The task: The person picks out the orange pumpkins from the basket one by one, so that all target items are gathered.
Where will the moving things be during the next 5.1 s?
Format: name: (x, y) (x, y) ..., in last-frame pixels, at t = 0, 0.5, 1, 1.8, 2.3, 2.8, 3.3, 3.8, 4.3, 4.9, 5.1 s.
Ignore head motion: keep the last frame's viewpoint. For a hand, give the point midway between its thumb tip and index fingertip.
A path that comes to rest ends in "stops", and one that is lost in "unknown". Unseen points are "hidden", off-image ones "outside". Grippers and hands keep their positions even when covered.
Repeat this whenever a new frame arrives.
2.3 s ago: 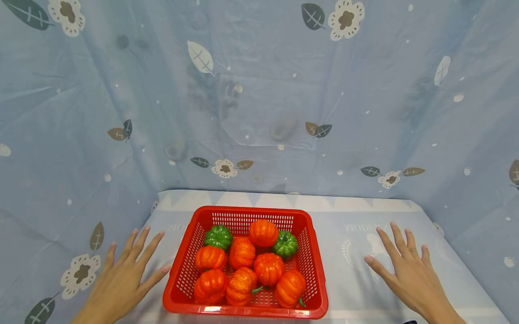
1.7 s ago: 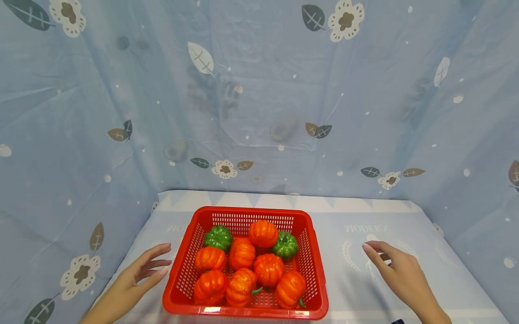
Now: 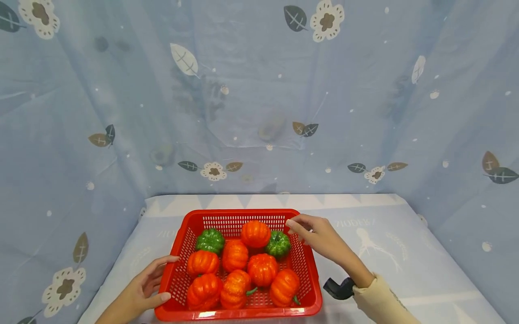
small orange pumpkin: (255, 234) (255, 234) (254, 235) (243, 233) (242, 232) (247, 224) (263, 220) (284, 216) (301, 212) (323, 211) (326, 213)
right hand: (284, 226) (261, 223) (253, 227) (241, 229) (238, 229) (243, 223) (259, 219) (280, 215) (298, 212) (320, 209) (323, 211)

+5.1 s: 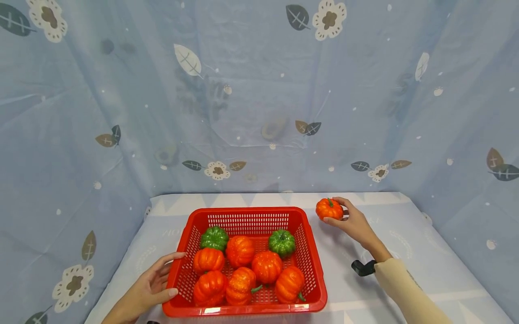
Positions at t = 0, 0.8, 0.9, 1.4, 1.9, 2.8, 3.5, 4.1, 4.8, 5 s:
right hand: (327, 209) (330, 212) (330, 212) (329, 210) (323, 199) (267, 211) (234, 261) (233, 288) (236, 290) (235, 285)

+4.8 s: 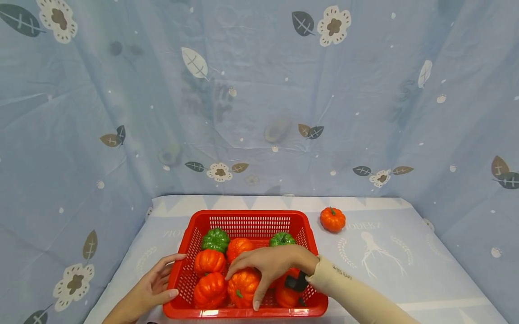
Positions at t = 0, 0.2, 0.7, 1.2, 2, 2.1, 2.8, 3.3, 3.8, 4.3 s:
small orange pumpkin: (244, 288) (243, 283) (243, 267) (254, 247) (280, 234) (283, 232) (302, 227) (318, 220) (338, 216) (355, 212)
right hand: (237, 292) (236, 288) (234, 271) (246, 248) (274, 231) (277, 231) (297, 225) (315, 218) (336, 213) (354, 209)

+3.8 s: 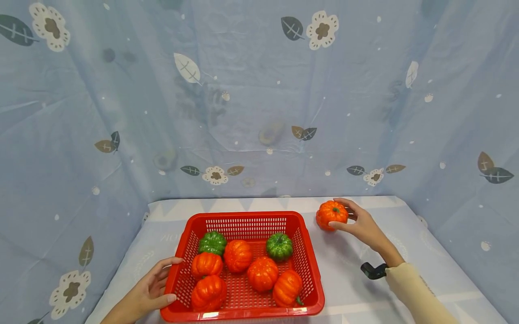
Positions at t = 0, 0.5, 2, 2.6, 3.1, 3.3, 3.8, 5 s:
small orange pumpkin: (332, 215) (349, 211) (354, 220) stops
right hand: (331, 212) (349, 208) (354, 215) (347, 201) (316, 202) (306, 203) (279, 213) (236, 243)

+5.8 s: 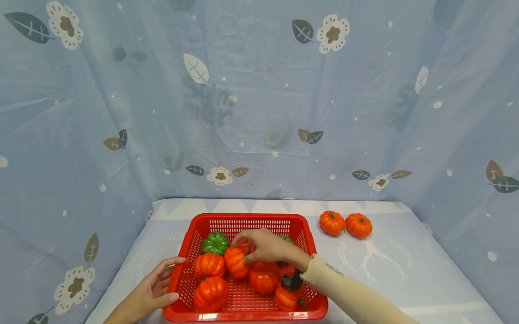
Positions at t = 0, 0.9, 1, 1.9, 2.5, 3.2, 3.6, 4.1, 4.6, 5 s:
small orange pumpkin: (238, 261) (236, 255) (236, 254) (259, 239) (279, 228) (298, 225) (311, 223) (332, 222) (358, 221) (376, 224)
right hand: (234, 255) (232, 252) (231, 251) (253, 235) (273, 225) (295, 222) (307, 220) (328, 220) (355, 217) (374, 218)

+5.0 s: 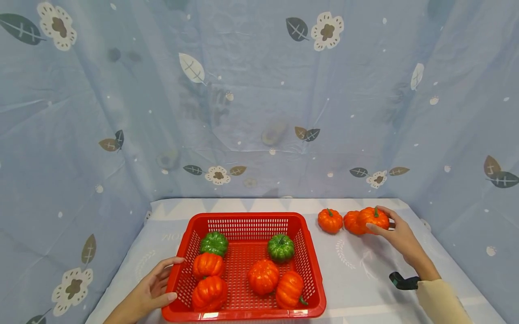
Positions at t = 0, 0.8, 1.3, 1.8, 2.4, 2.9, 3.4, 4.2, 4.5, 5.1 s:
small orange pumpkin: (373, 221) (386, 222) stops
right hand: (372, 215) (386, 217) unknown

